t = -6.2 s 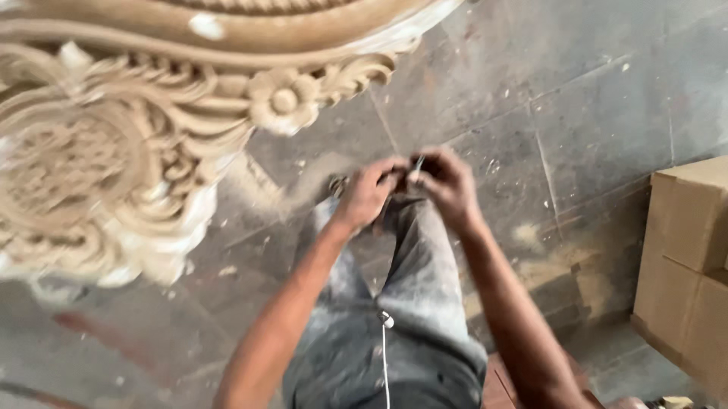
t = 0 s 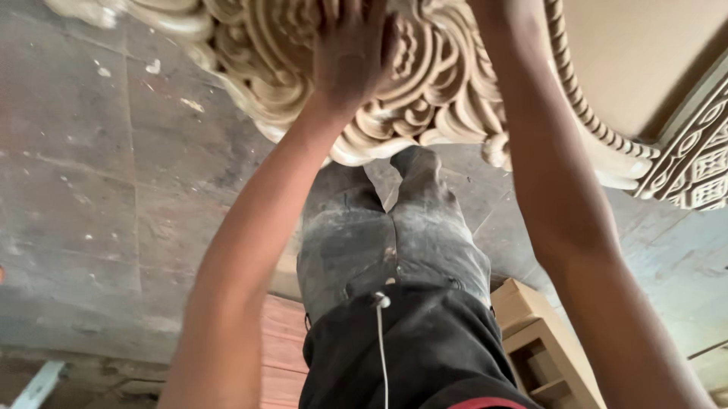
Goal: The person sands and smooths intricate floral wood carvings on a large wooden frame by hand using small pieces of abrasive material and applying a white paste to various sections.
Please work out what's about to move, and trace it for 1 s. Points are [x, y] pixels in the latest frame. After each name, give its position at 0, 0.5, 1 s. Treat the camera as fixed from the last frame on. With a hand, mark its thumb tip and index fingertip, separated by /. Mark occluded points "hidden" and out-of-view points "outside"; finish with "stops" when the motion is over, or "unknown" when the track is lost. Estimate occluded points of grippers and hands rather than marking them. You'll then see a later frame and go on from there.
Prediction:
left hand: [392, 23]/outside outside outside

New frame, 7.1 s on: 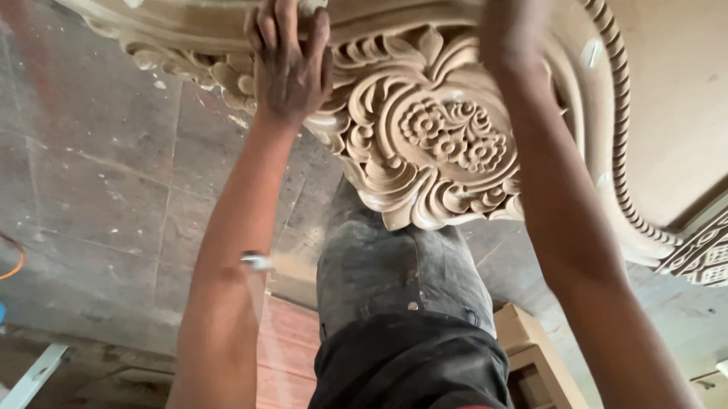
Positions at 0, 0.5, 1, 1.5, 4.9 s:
small folded piece of sandpaper: hidden [601, 148] hidden hidden [646, 240]
left hand: [318, 43]/[317, 16] [307, 44]/[312, 8] [434, 78]/[467, 70] [491, 142]/[524, 120] unknown
right hand: outside [610, 143]/[598, 139] [582, 158]/[582, 141] [561, 158]/[565, 141] [604, 258]/[624, 234]

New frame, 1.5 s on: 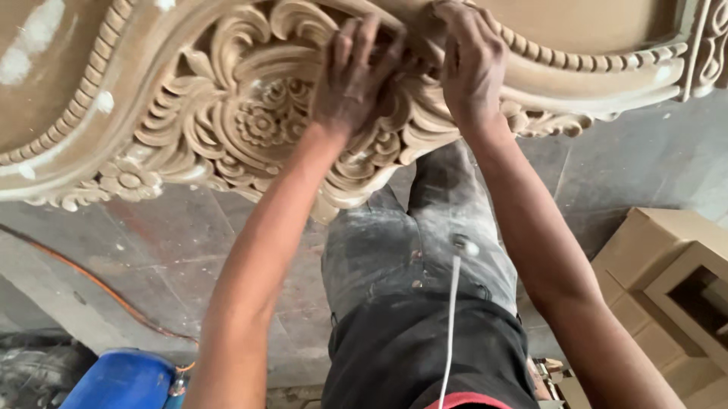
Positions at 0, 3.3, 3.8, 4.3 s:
small folded piece of sandpaper: hidden [687, 49] [661, 50] [553, 69]
right hand: [468, 41]/[453, 22] [643, 106]/[649, 62] [625, 116]/[620, 75] [524, 132]/[528, 77]

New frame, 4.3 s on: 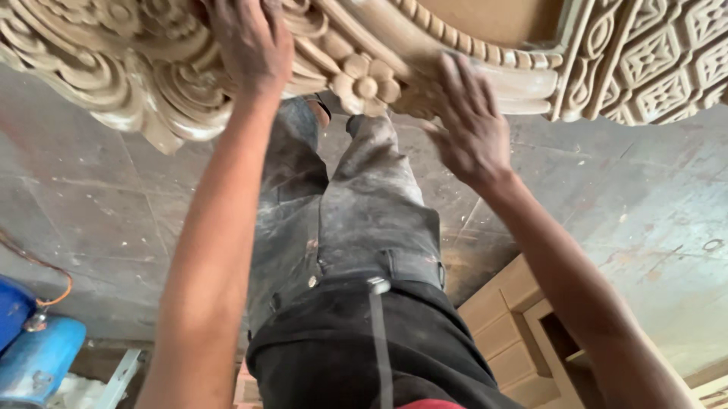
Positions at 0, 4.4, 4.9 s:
right hand: [415, 117]/[428, 56] outside unknown

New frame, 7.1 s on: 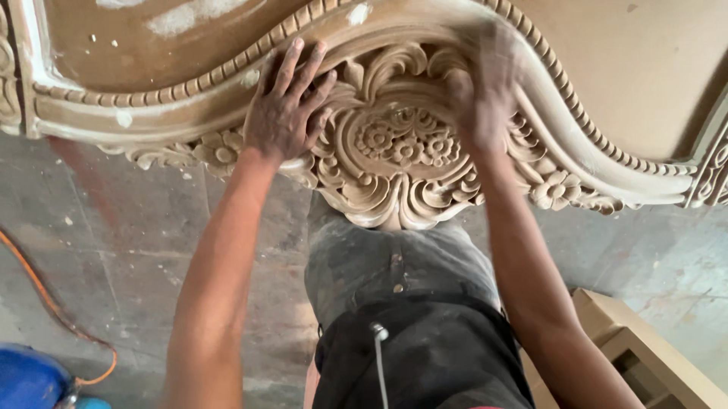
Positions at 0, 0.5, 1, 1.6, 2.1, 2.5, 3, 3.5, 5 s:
small folded piece of sandpaper: [489, 28] [483, 9] [475, 9] [368, 14] [322, 29] [386, 5] [394, 2] outside [287, 62]
left hand: [327, 110]/[333, 74] [331, 107]/[334, 70] [332, 111]/[336, 75] [337, 112]/[340, 74] [330, 92]/[327, 59] [297, 64]/[290, 38] [203, 89]/[184, 71] [210, 84]/[194, 72] [214, 85]/[197, 70]
right hand: [458, 70]/[492, 23] [454, 54]/[477, 11] [485, 21]/[468, 4] [395, 18]/[374, 11] [360, 58]/[318, 47] [386, 58]/outside [385, 53]/[379, 7] [401, 24]/outside [320, 98]/[297, 78]

